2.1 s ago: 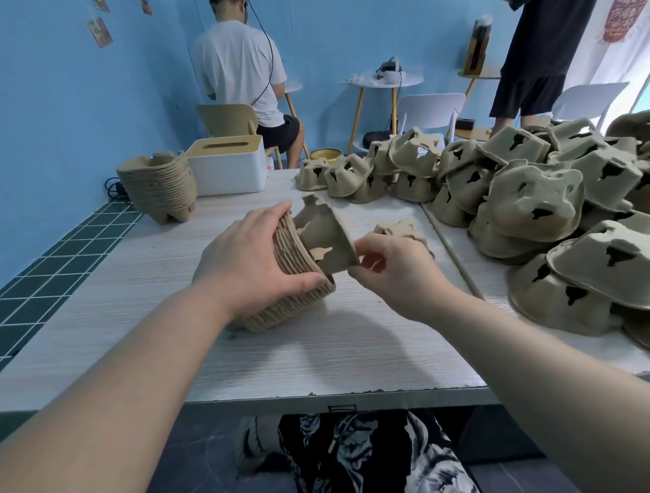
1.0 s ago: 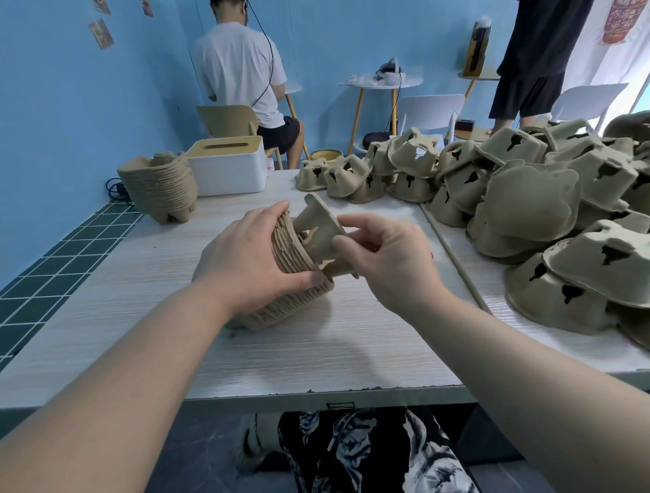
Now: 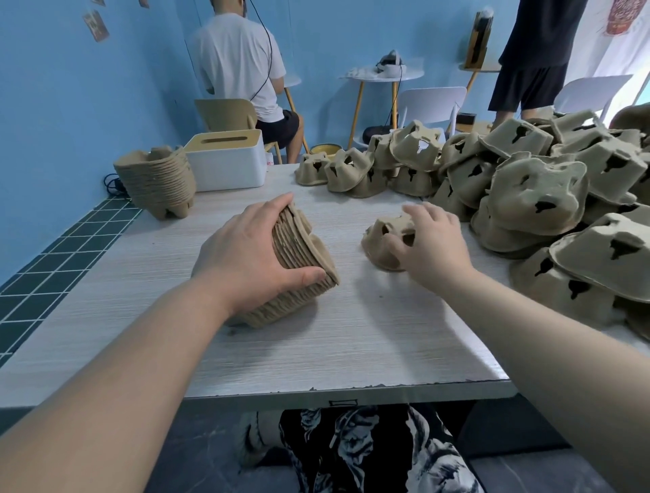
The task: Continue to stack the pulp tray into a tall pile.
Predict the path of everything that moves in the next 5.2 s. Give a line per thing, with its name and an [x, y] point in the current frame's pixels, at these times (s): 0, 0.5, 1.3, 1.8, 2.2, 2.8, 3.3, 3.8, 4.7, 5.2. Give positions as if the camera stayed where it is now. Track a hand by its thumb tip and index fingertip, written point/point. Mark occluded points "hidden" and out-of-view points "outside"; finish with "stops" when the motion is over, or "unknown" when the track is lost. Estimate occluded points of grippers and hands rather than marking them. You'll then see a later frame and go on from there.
stack of nested pulp trays: [285, 268] [286, 269] [287, 269] [286, 268] [284, 268] [278, 256] [270, 223] stops
brown pulp cup tray: [391, 242] [384, 243] [349, 235] [355, 237] [321, 219] [307, 224] [296, 183] hidden hidden hidden
brown pulp cup tray: [347, 170] [347, 170] [347, 170] [347, 170] [347, 170] [347, 170] [347, 170] [342, 170] [332, 189] [341, 193]
left hand: [326, 272]/[290, 189] [327, 271]/[291, 190] [327, 273]/[291, 192] [327, 274]/[293, 192] [325, 272]/[290, 191] [298, 274]/[272, 198] [313, 207]/[286, 157] [309, 209]/[288, 162] stops
right hand: [387, 233]/[403, 205] [390, 258]/[385, 226] [381, 266]/[376, 229] [390, 238]/[383, 240] [343, 234]/[336, 227] [328, 249]/[311, 240] [313, 209]/[304, 211] [334, 177]/[344, 150] [325, 184]/[333, 157] [341, 189]/[362, 155]

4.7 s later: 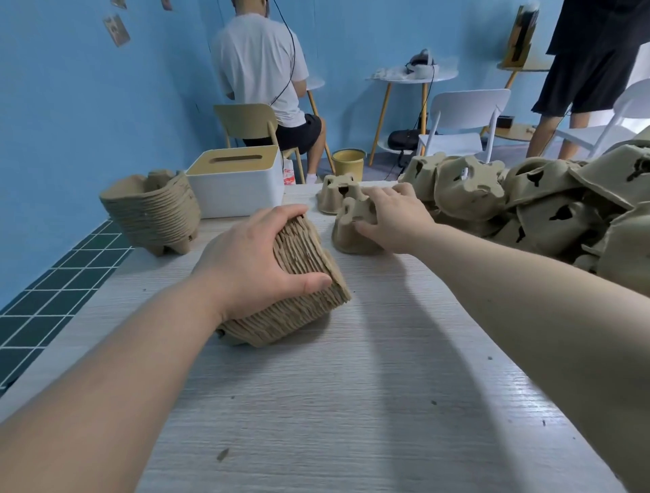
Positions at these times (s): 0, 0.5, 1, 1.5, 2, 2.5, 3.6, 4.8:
stack of nested pulp trays: [286, 285] [284, 286] [284, 288] [284, 287] [281, 283] [254, 257] [254, 249] [303, 331]
brown pulp cup tray: [362, 224] [375, 236] [410, 276] [400, 257] [325, 239] hidden hidden hidden
brown pulp cup tray: [336, 194] [336, 194] [336, 194] [336, 194] [336, 194] [336, 194] [331, 240] [428, 292]
left hand: [332, 282]/[309, 204] [333, 281]/[306, 204] [335, 284]/[305, 206] [330, 279]/[303, 204] [326, 274]/[298, 200] [294, 247]/[283, 188] [292, 245]/[279, 182] [354, 348]/[339, 238]
right hand: [354, 220]/[365, 185] [377, 232]/[406, 188] [393, 298]/[433, 215] [406, 262]/[429, 280] [342, 247]/[334, 245] [314, 207]/[309, 198] [319, 234]/[328, 224] [425, 295]/[462, 259]

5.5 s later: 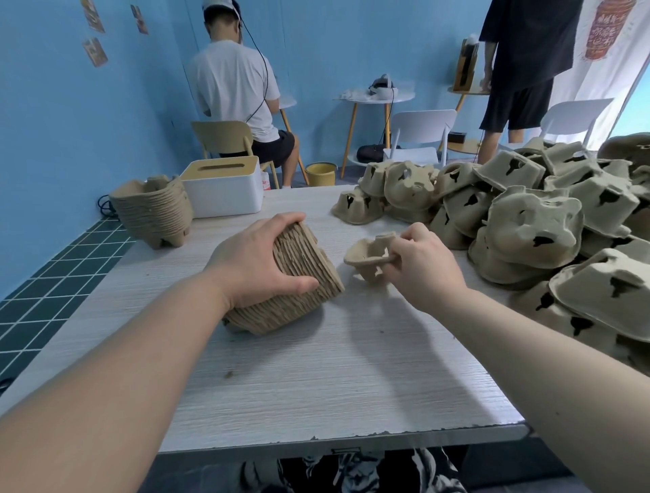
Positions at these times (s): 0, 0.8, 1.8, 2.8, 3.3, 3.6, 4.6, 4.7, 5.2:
stack of nested pulp trays: [284, 281] [314, 246] [312, 233] [314, 242] [313, 243] [313, 243] [314, 241] [313, 243] [309, 237]
brown pulp cup tray: [373, 257] [354, 219] hidden hidden hidden hidden hidden hidden hidden
brown pulp cup tray: [410, 186] [410, 186] [398, 194] [390, 234] [393, 211] [389, 227] [372, 207] [358, 214] [340, 210]
left hand: [318, 281]/[306, 212] [346, 243]/[335, 187] [343, 229]/[334, 180] [345, 240]/[334, 186] [345, 238]/[334, 187] [345, 239]/[333, 186] [345, 238]/[332, 185] [345, 240]/[332, 185] [338, 235]/[325, 181]
right hand: [384, 261]/[393, 258] [373, 246]/[362, 239] [384, 214]/[389, 190] [393, 244]/[402, 202] [404, 233]/[406, 227] [381, 245]/[390, 213] [393, 220]/[394, 218] [377, 230]/[378, 225] [360, 229]/[352, 232]

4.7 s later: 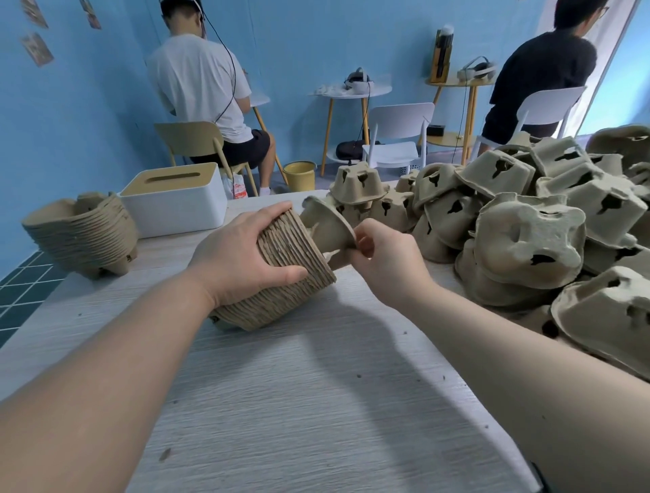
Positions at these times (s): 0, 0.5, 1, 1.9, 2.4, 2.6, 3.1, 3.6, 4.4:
stack of nested pulp trays: [271, 272] [267, 265] [260, 243] [260, 248] [262, 259] [262, 259] [263, 276] [264, 288] [263, 281]
brown pulp cup tray: [328, 230] [303, 226] hidden hidden hidden hidden hidden hidden hidden
brown pulp cup tray: [357, 184] [357, 184] [349, 180] [343, 232] [332, 236] [337, 238] [366, 244] [376, 247] [309, 238]
left hand: [308, 269]/[293, 199] [300, 262]/[285, 194] [288, 234]/[277, 178] [294, 241]/[283, 187] [292, 254]/[280, 190] [292, 253]/[281, 191] [294, 273]/[285, 203] [299, 288]/[284, 208] [295, 278]/[277, 205]
right hand: [350, 249]/[350, 244] [329, 250]/[320, 253] [336, 184]/[353, 153] [351, 228]/[349, 205] [342, 242]/[322, 214] [347, 231]/[337, 214] [384, 250]/[378, 199] [386, 257]/[384, 254] [339, 262]/[329, 264]

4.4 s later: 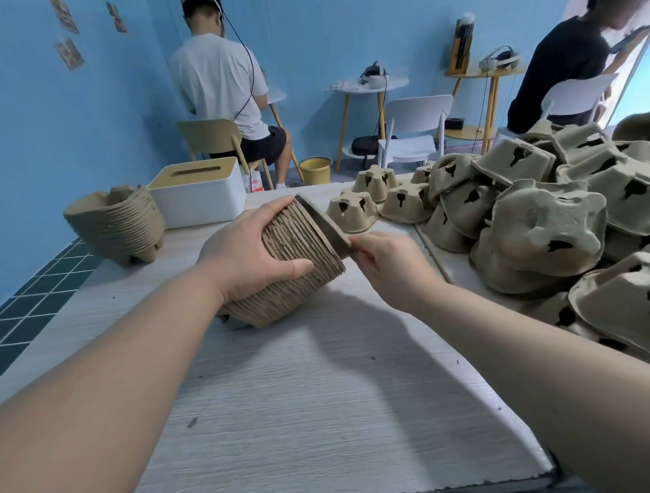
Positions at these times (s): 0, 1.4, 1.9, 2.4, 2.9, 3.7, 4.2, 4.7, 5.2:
stack of nested pulp trays: [281, 266] [274, 248] [279, 283] [279, 283] [279, 282] [278, 265] [288, 238] [286, 239] [280, 252]
brown pulp cup tray: [351, 210] [355, 224] [363, 261] [379, 263] [372, 218] [324, 228] hidden hidden hidden
brown pulp cup tray: [406, 202] [406, 202] [406, 202] [406, 202] [406, 202] [406, 202] [404, 206] [376, 215] [367, 228]
left hand: [312, 263]/[295, 194] [307, 244]/[291, 187] [312, 284]/[296, 209] [311, 283]/[293, 207] [312, 278]/[290, 206] [314, 263]/[293, 196] [314, 233]/[301, 179] [314, 235]/[299, 180] [309, 248]/[295, 187]
right hand: [355, 249]/[344, 251] [371, 221]/[370, 234] [391, 271]/[361, 208] [389, 270]/[395, 229] [403, 226]/[401, 231] [349, 258]/[335, 253] [376, 216]/[380, 186] [368, 217]/[377, 196] [378, 206]/[376, 202]

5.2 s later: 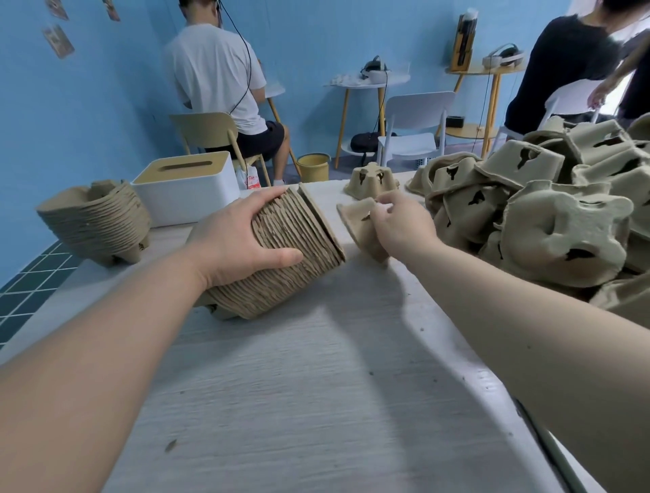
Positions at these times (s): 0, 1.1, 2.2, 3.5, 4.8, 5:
stack of nested pulp trays: [271, 255] [266, 288] [268, 221] [255, 305] [250, 323] [242, 322]
brown pulp cup tray: [371, 181] [371, 181] [361, 182] [374, 256] [324, 259] [307, 255]
left hand: [302, 252]/[289, 185] [297, 292]/[279, 207] [295, 217]/[280, 166] [289, 311]/[277, 218] [278, 332]/[262, 224] [269, 328]/[249, 220]
right hand: [378, 206]/[376, 201] [404, 225]/[397, 224] [361, 187]/[371, 164] [360, 279]/[401, 218] [372, 278]/[358, 278] [356, 289]/[330, 281]

